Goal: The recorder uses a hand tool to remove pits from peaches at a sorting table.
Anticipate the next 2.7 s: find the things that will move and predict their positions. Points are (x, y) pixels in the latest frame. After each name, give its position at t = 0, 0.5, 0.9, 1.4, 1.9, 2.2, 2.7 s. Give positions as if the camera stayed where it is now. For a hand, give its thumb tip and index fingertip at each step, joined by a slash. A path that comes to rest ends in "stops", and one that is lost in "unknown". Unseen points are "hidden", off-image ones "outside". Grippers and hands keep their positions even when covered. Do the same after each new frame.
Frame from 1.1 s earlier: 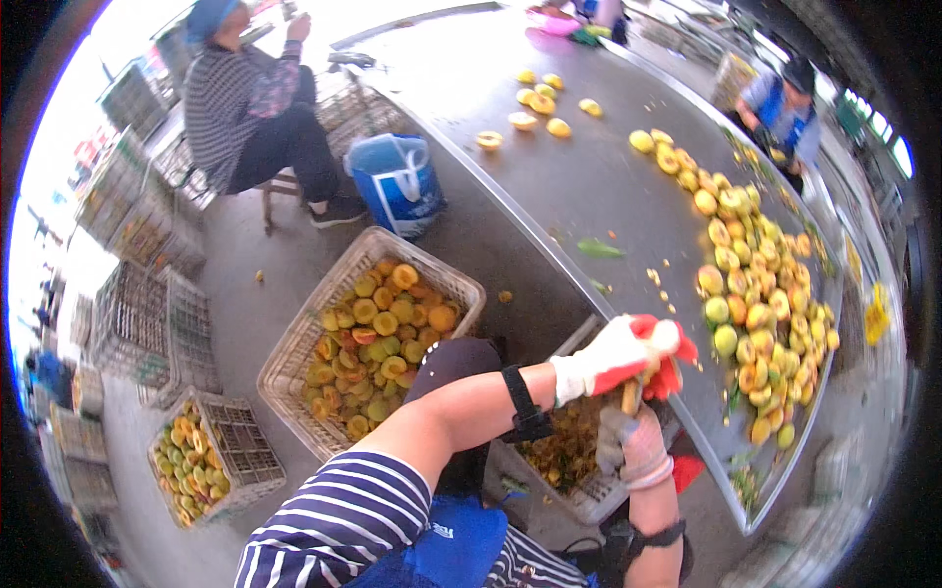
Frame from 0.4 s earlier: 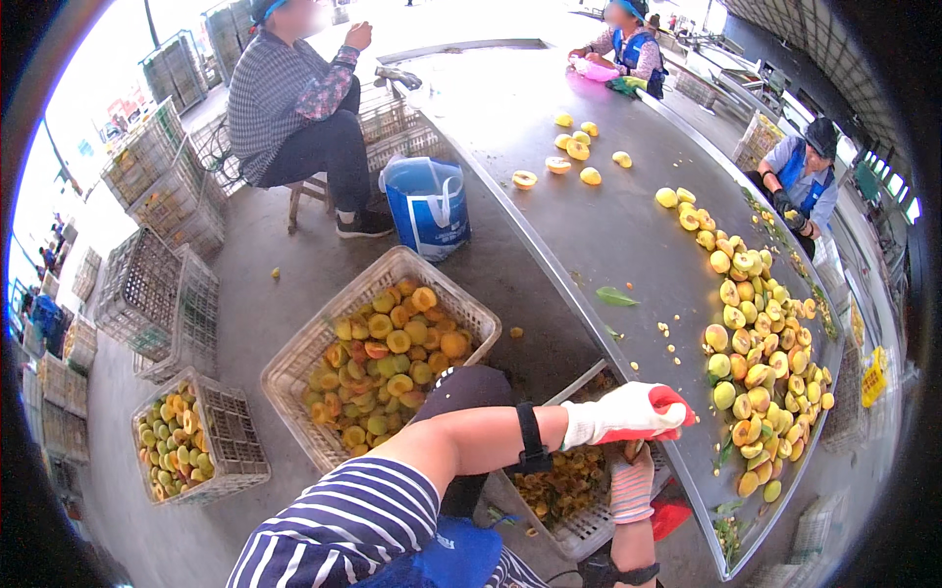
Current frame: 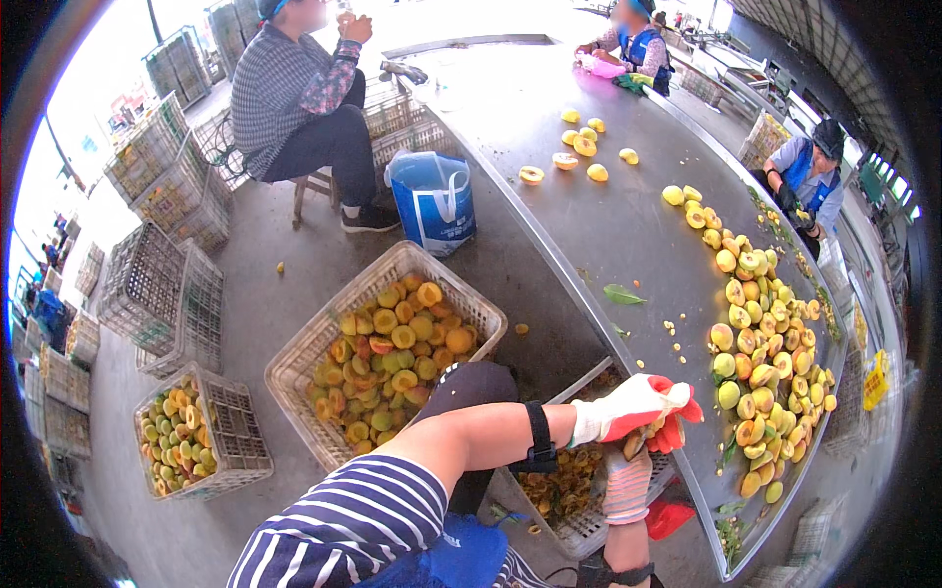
yellow peach half: (655, 422) (654, 403) (651, 402) (652, 408) (650, 413) (655, 412) (645, 411)
wooden-handled pitting knife: (634, 442) (630, 427) (622, 420) (615, 423) (612, 424) (620, 424) (612, 432)
left hand: (691, 388)/(690, 418) (677, 355)/(686, 390) (683, 359)/(687, 390) (685, 367)/(685, 393) (687, 384)/(676, 389) (691, 382)/(689, 402) (680, 363)/(686, 401)
right hand: (605, 441)/(617, 425) (598, 433)/(614, 403) (591, 422)/(604, 406) (590, 425)/(606, 402) (584, 423)/(597, 404) (587, 427)/(598, 404) (576, 443)/(595, 414)

